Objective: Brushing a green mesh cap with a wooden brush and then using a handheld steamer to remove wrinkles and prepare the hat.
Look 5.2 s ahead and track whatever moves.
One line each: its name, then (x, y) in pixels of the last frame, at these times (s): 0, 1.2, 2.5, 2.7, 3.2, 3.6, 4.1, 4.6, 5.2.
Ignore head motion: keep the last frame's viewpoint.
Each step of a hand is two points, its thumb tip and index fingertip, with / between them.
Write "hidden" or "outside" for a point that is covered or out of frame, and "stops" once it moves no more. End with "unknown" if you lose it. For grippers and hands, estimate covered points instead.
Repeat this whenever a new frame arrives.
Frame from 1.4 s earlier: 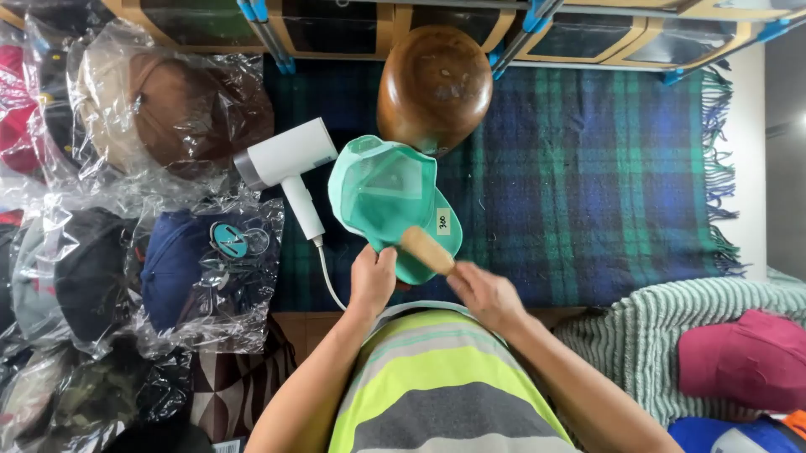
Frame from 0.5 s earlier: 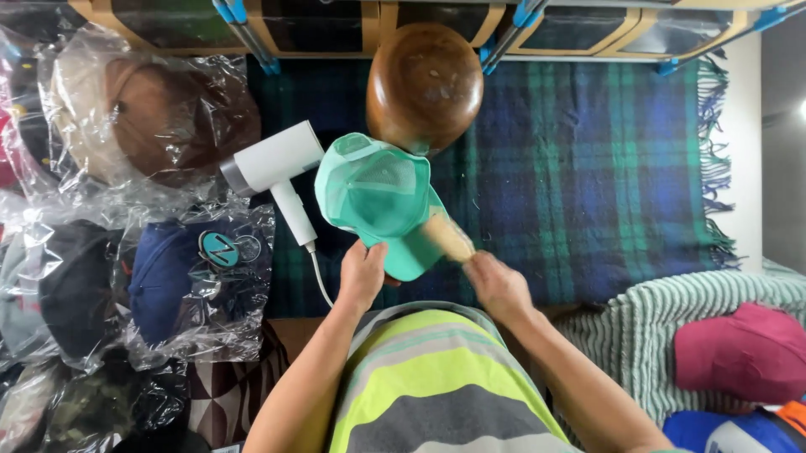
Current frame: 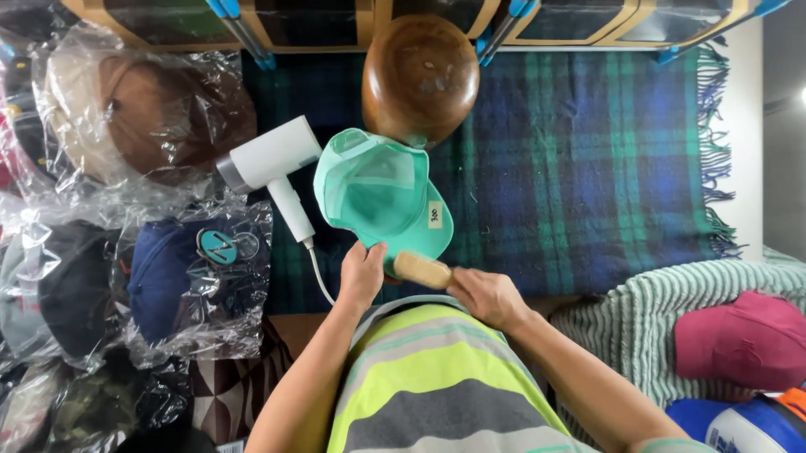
green mesh cap: (380, 199) (419, 205) (386, 207) (387, 204) (417, 206) (407, 206) (416, 210) (419, 217) (403, 206)
wooden brush: (427, 272) (406, 237) (472, 215) (431, 274) (402, 238) (429, 208) (400, 237) (441, 205) (430, 217)
left hand: (381, 247)/(381, 255) (401, 262)/(398, 262) (378, 255)/(372, 245) (375, 248)/(368, 240) (388, 257)/(382, 247) (382, 258)/(382, 260) (385, 259)/(383, 261) (383, 264)/(377, 273) (370, 257)/(365, 265)
right hand: (449, 288)/(454, 283) (429, 264)/(426, 248) (483, 243)/(489, 235) (459, 288)/(458, 275) (418, 257)/(416, 244) (452, 233)/(451, 229) (420, 251)/(413, 243) (448, 219)/(443, 204) (453, 242)/(450, 234)

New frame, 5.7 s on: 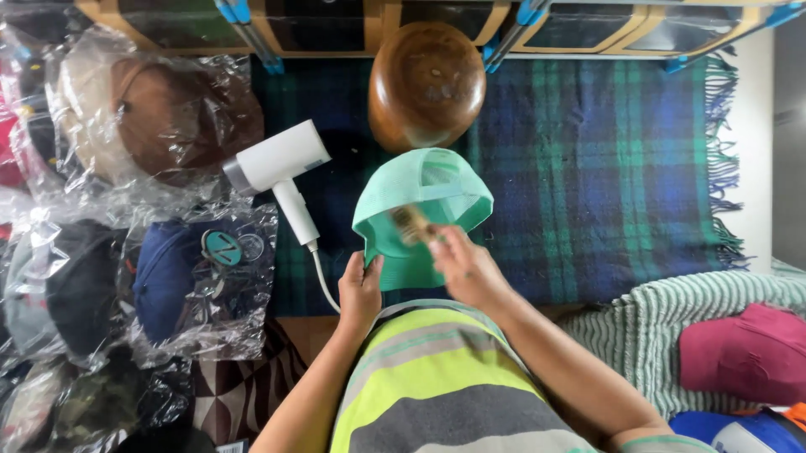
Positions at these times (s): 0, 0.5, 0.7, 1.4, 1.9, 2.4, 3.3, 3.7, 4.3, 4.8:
green mesh cap: (418, 214) (410, 209) (416, 211) (401, 219) (411, 224) (413, 222) (403, 252) (391, 224) (378, 193) (381, 192)
wooden brush: (414, 226) (414, 230) (403, 236) (419, 221) (456, 215) (410, 241) (380, 161) (417, 118) (408, 204) (393, 239)
left hand: (377, 260)/(377, 261) (380, 257)/(379, 261) (380, 258)/(379, 260) (360, 253)/(360, 251) (371, 249)/(368, 246) (376, 236)/(370, 229) (395, 212)/(383, 213) (353, 234)/(337, 209) (327, 204)/(334, 205) (327, 188)/(335, 201)
right hand: (428, 249)/(431, 238) (431, 253)/(432, 247) (417, 258)/(416, 249) (442, 237)/(439, 228) (467, 235)/(464, 221) (440, 267)/(431, 254) (421, 211)/(426, 198) (413, 181)/(430, 171) (431, 248)/(426, 216) (419, 274)/(412, 250)

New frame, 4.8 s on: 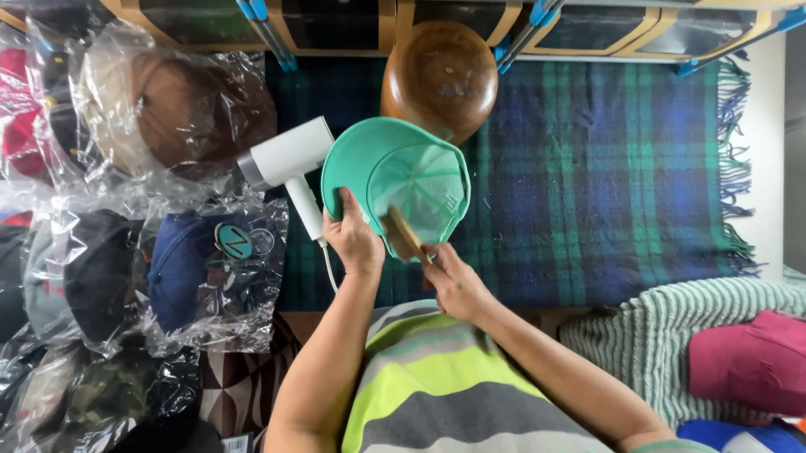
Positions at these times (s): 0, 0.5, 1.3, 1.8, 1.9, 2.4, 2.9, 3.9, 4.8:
green mesh cap: (395, 186) (402, 193) (402, 182) (395, 179) (395, 175) (408, 185) (400, 184) (423, 194) (416, 186)
wooden brush: (404, 235) (445, 231) (440, 212) (432, 196) (406, 205) (407, 226) (433, 231) (409, 216) (445, 215)
left hand: (343, 182)/(351, 194) (353, 201)/(359, 207) (352, 201)/(359, 202) (348, 191)/(351, 193) (351, 187)/(355, 189) (355, 199)/(359, 202) (350, 194)/(351, 193) (369, 204)/(371, 201) (373, 152)/(366, 125)
right hand: (430, 270)/(423, 246) (471, 252)/(461, 239) (460, 249)/(452, 228) (449, 237)/(445, 218) (427, 245)/(424, 220) (430, 266)/(424, 242) (456, 261)/(451, 244) (426, 246)/(422, 232) (466, 249)/(465, 225)

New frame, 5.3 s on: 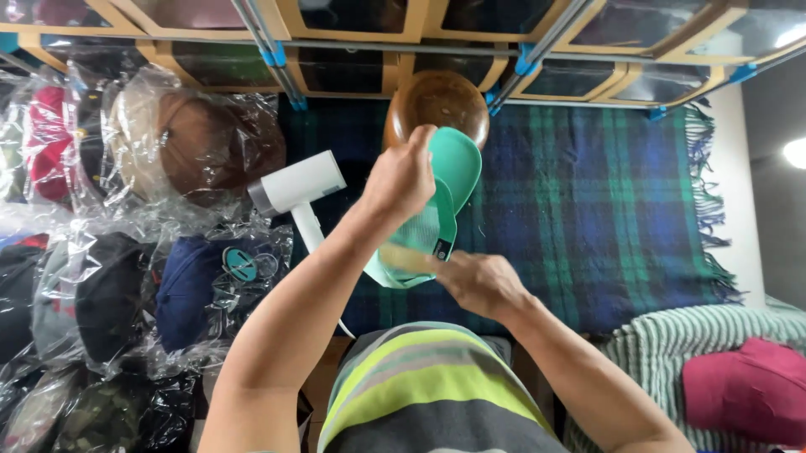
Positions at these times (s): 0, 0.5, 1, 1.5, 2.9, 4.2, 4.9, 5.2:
green mesh cap: (428, 211) (430, 211) (421, 208) (432, 207) (443, 223) (419, 222) (432, 210) (418, 244)
wooden brush: (411, 260) (413, 256) (431, 251) (440, 248) (433, 252) (428, 225) (449, 269) (474, 248)
left hand: (427, 159)/(434, 132) (429, 153)/(439, 129) (424, 148)/(432, 126) (431, 149)/(441, 127) (438, 180)/(449, 154) (424, 155)/(431, 136) (376, 183)/(372, 167) (374, 280)/(351, 265)
right hand: (440, 276)/(431, 267) (438, 272)/(428, 263) (470, 263)/(448, 251) (469, 274)/(451, 254) (448, 272)/(448, 265) (462, 243)/(444, 230) (484, 292)/(475, 279) (502, 282)/(494, 265)

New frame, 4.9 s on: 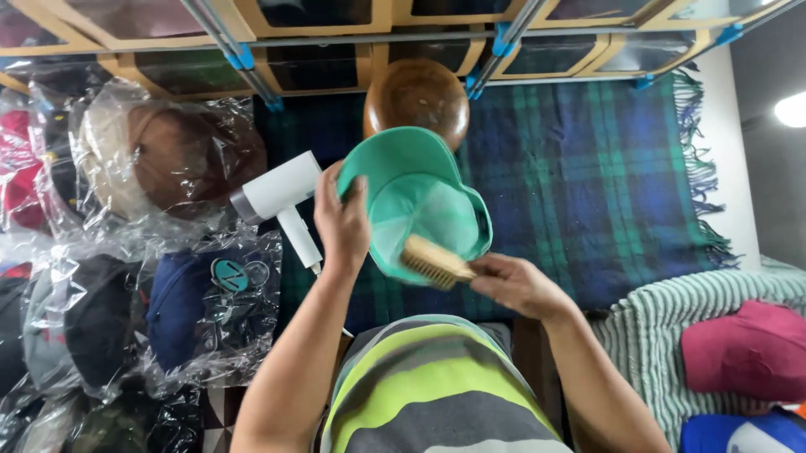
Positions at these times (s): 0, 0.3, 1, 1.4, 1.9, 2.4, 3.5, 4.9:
green mesh cap: (414, 204) (407, 237) (424, 221) (413, 228) (422, 225) (415, 236) (415, 228) (387, 225)
wooden brush: (438, 262) (463, 237) (407, 245) (419, 252) (413, 242) (430, 223) (410, 248) (465, 216)
left hand: (355, 182)/(349, 165) (365, 278)/(341, 265) (386, 265)/(377, 256) (374, 265)/(366, 252) (378, 268)/(372, 260) (377, 268)/(371, 255) (380, 250)/(376, 242) (364, 216)/(358, 203)
right hand: (475, 281)/(465, 269) (493, 270)/(484, 253) (427, 270)/(420, 261) (444, 276)/(437, 258) (438, 273)/(431, 256) (440, 251)/(440, 239) (431, 275)/(423, 258) (472, 248)/(489, 255)

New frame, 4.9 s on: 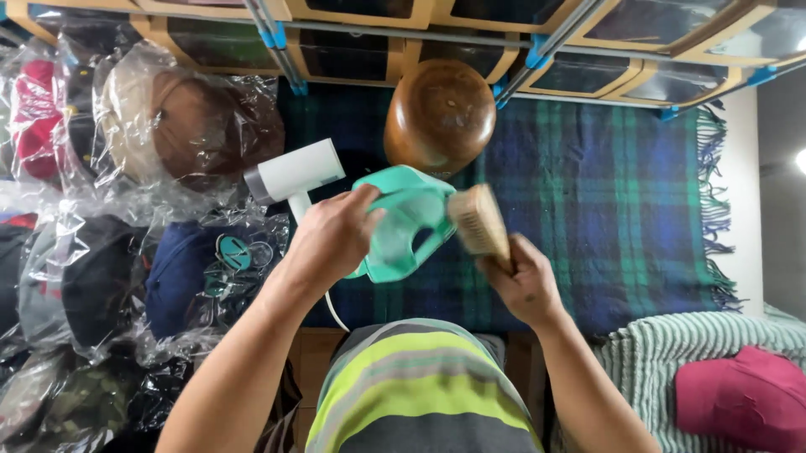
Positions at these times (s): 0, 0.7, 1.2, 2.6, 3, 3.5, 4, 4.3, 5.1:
green mesh cap: (403, 224) (421, 200) (428, 204) (455, 203) (408, 208) (442, 244) (455, 244) (452, 251) (435, 248)
wooden brush: (481, 225) (513, 191) (450, 232) (441, 226) (525, 202) (488, 180) (402, 253) (418, 239) (451, 247)
left hand: (382, 212)/(378, 198) (382, 194)/(388, 193) (396, 201)/(390, 186) (437, 176)/(439, 165) (355, 193)/(351, 193) (397, 252)/(388, 240) (411, 274)/(403, 252) (407, 285)/(397, 255) (390, 260)/(387, 237)
right hand: (483, 259)/(500, 268) (490, 224)/(498, 237) (463, 261)/(464, 241) (456, 250)/(448, 232) (512, 245)/(525, 260) (496, 214)/(510, 220) (433, 272)/(440, 270) (441, 263)/(450, 267) (462, 270)/(470, 270)

